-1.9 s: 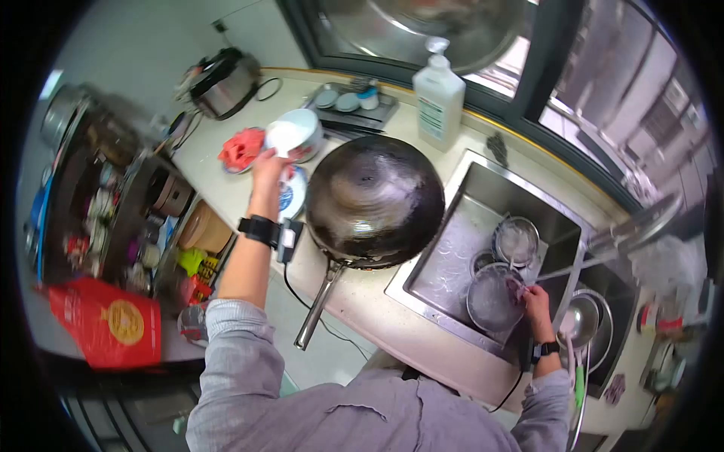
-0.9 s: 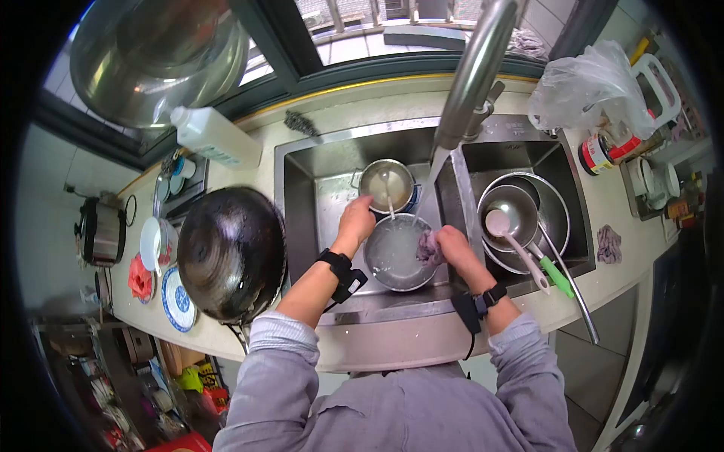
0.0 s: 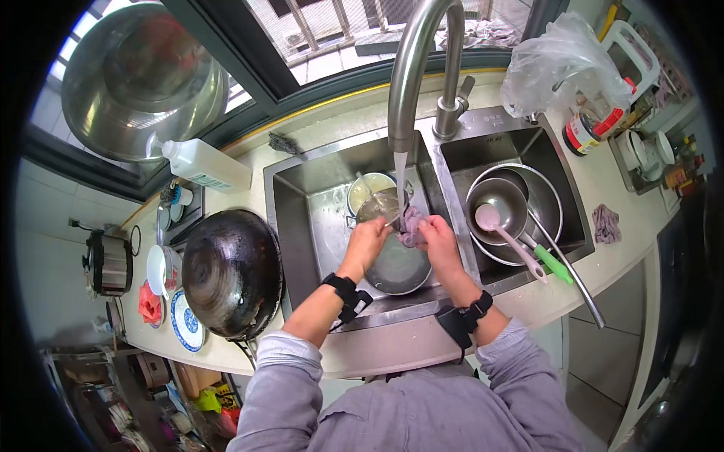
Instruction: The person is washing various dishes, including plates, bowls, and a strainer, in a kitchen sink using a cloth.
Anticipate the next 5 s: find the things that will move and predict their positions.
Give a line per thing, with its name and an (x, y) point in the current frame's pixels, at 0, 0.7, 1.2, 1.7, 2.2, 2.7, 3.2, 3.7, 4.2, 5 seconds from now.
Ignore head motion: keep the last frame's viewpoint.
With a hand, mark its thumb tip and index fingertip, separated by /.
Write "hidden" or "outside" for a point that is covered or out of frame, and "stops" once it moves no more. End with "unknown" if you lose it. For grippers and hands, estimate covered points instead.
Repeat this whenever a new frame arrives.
small steel pot with two handles: (382, 208) (404, 245) (404, 253) (395, 246) (370, 243) (367, 240) (387, 245) (380, 244) (404, 246) (404, 258)
purple dishcloth: (412, 227) (429, 272) (432, 250) (424, 262) (423, 252) (393, 241) (377, 265) (374, 268) (383, 249) (398, 226)
metal spoon: (372, 194) hidden hidden (330, 255) (340, 275) (351, 296) (363, 300) (366, 301) (391, 302) (374, 305)
left hand: (391, 226)/(386, 224) (364, 235)/(365, 228) (345, 250)/(340, 245) (336, 222)/(338, 218) (345, 248)/(344, 218) (350, 258)/(342, 236) (370, 267)/(364, 230) (367, 266)/(359, 229) (389, 272)/(383, 233) (386, 271)/(386, 232)
right hand: (425, 221)/(419, 225) (424, 249)/(442, 239) (427, 252)/(441, 239) (422, 249)/(429, 241) (417, 243)/(424, 239) (397, 233)/(401, 226) (376, 265)/(373, 264) (376, 272)/(372, 268) (391, 254)/(383, 243) (397, 250)/(395, 244)

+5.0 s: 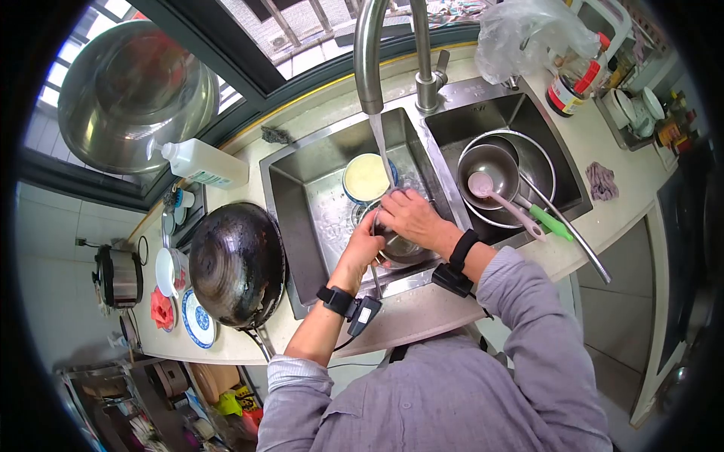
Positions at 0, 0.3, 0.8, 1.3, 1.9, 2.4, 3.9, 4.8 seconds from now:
small steel pot with two handles: (400, 229) (397, 222) (384, 209) (375, 214) (394, 216) (384, 194) (394, 215) (374, 216)
purple dishcloth: (390, 198) (386, 206) (387, 231) (405, 203) (407, 185) (422, 190) (389, 239) (419, 211)
metal spoon: (376, 279) (386, 275) (376, 270) (361, 264) (389, 282) (403, 263) (375, 275) (376, 269)
left hand: (384, 243)/(381, 206) (385, 238)/(375, 200) (371, 233)/(359, 197) (363, 241)/(366, 238) (394, 238)/(406, 237) (382, 217)/(372, 214) (370, 211)/(365, 201) (363, 236)/(359, 224)
right hand: (392, 221)/(389, 215) (393, 209)/(393, 203) (393, 232)/(392, 230) (417, 213)/(411, 205) (410, 189)/(396, 190) (404, 211)/(410, 192) (396, 240)/(385, 236) (421, 199)/(416, 198)

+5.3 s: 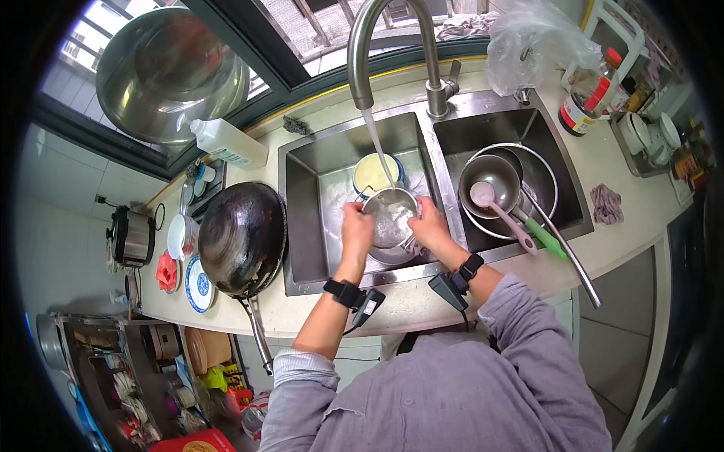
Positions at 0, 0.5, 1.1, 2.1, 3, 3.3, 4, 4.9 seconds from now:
small steel pot with two handles: (390, 216) (400, 209) (381, 216) (389, 204) (390, 183) (389, 196) (381, 208) (388, 220)
purple dishcloth: (417, 235) (429, 231) (408, 194) (393, 176) (418, 212) (417, 219) (421, 189) (392, 225)
metal spoon: hidden hidden (361, 256) (388, 240) hidden hidden (346, 204) (359, 205)
left hand: (364, 215)/(357, 205) (404, 247)/(405, 233) (382, 229)/(386, 224) (378, 190)/(391, 188) (405, 212)/(404, 202) (399, 225)/(404, 208) (362, 223)/(356, 210) (373, 231)/(366, 210)
right hand: (412, 217)/(419, 198) (425, 207)/(428, 189) (408, 211)/(408, 191) (395, 199)/(394, 181) (408, 185)/(411, 178) (415, 192)/(417, 187) (412, 192)/(424, 181) (402, 231)/(401, 230)

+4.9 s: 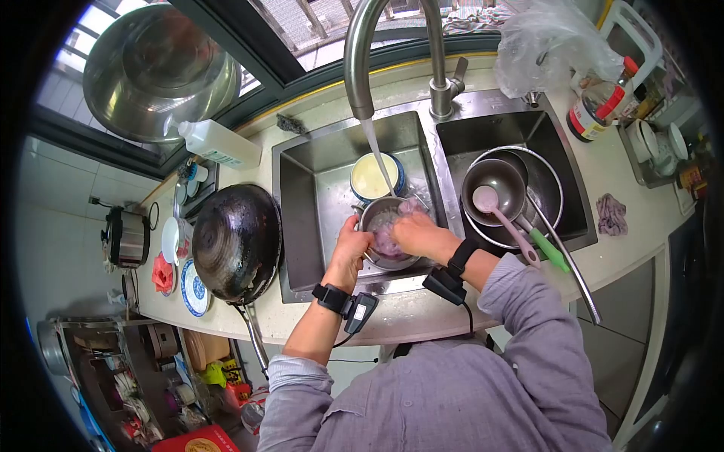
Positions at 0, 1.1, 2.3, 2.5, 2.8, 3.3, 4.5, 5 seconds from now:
small steel pot with two handles: (387, 227) (395, 217) (403, 207) (394, 220) (383, 224) (380, 218) (373, 202) (379, 206)
purple dishcloth: (391, 232) (419, 197) (433, 248) (422, 263) (416, 264) (416, 207) (404, 217) (415, 229)
metal spoon: (356, 211) hidden (303, 266) (313, 268) (357, 235) (361, 212) hidden hidden
left hand: (372, 239)/(364, 215) (393, 243)/(409, 241) (327, 279)/(323, 267) (331, 290)/(331, 276) (372, 265)/(373, 245) (383, 222)/(384, 221) (394, 216)/(395, 209) (393, 223)/(387, 215)
right hand: (401, 239)/(401, 237) (409, 187)/(396, 185) (418, 216)/(421, 210) (411, 227)/(410, 224) (394, 235)/(396, 227) (417, 188)/(412, 184) (399, 201)/(401, 194) (414, 213)/(410, 195)

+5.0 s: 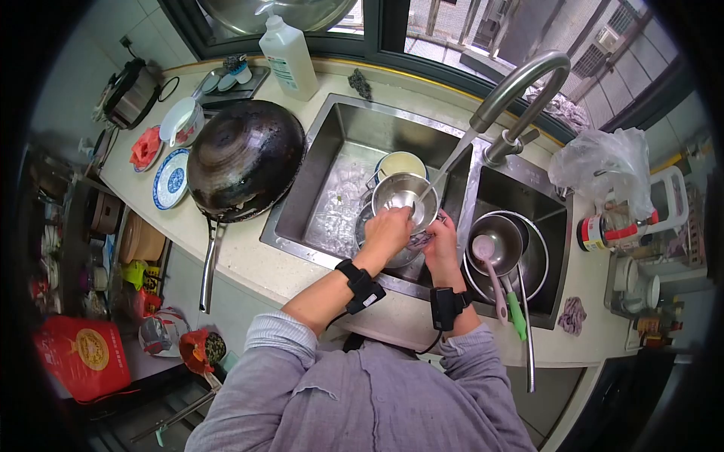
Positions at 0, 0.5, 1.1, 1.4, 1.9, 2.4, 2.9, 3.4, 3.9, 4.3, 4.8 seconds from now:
small steel pot with two handles: (405, 201) (407, 211) (398, 210) (391, 208) (396, 213) (395, 213) (388, 204) (396, 205) (421, 220) (413, 206) (417, 197)
purple dishcloth: (422, 238) (424, 245) (413, 248) (441, 218) (416, 241) (442, 212) (414, 224) (410, 219) (442, 215) (433, 251) (425, 244)
metal spoon: hidden hidden (370, 212) (360, 214) (378, 194) (380, 231) (383, 211) (386, 191) (390, 230) (372, 192) (380, 189)
left hand: (411, 223)/(408, 213) (383, 210)/(377, 188) (382, 209)/(370, 204) (375, 199)/(370, 193) (381, 210)/(374, 196) (379, 212)/(384, 211) (385, 220)/(391, 223) (395, 224)/(408, 221) (413, 241)/(421, 241) (390, 205)/(385, 197) (406, 219)/(408, 205)
right hand: (431, 225)/(433, 207) (435, 226)/(437, 209) (429, 230)/(427, 214) (435, 220)/(443, 204) (388, 236)/(386, 224) (455, 209)/(451, 200) (431, 220)/(424, 207) (403, 236)/(415, 208) (444, 197)/(425, 194) (446, 218)/(435, 207) (432, 224)/(440, 202)

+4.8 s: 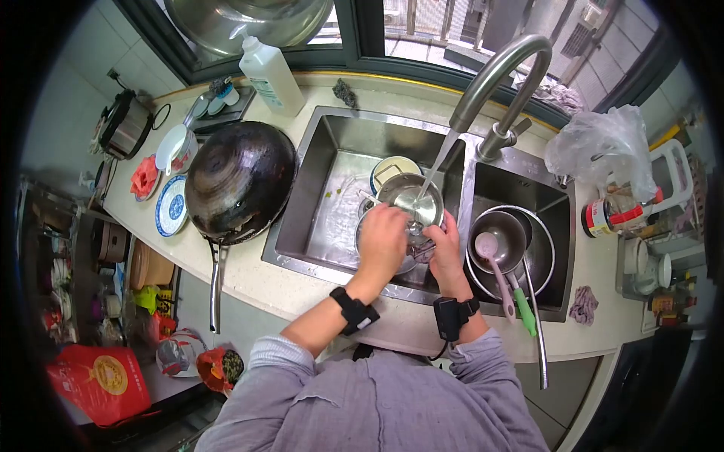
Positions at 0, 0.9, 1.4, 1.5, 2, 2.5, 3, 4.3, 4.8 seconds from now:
small steel pot with two handles: (409, 203) (416, 203) (399, 222) (395, 220) (405, 220) (386, 227) (409, 221) (415, 232) (408, 214)
purple dishcloth: (423, 249) (422, 248) (421, 188) (400, 212) (398, 232) (427, 207) (436, 214) (441, 213) (441, 232)
metal spoon: (371, 199) (373, 198) (375, 200) (375, 201) (377, 203) hidden hidden (382, 281) (372, 197)
left hand: (400, 226)/(401, 213) (390, 200)/(379, 196) (386, 217)/(385, 214) (385, 216)/(384, 212) (392, 205)/(391, 211) (371, 224)/(379, 229) (407, 247)/(415, 241) (400, 250)/(408, 252) (387, 225)/(388, 209)
right hand: (428, 228)/(435, 205) (433, 224)/(435, 208) (421, 201)/(427, 181) (407, 218)/(412, 198) (391, 230)/(386, 213) (433, 215)/(433, 204) (435, 223)/(430, 216) (441, 207)/(433, 205) (434, 227)/(432, 217)

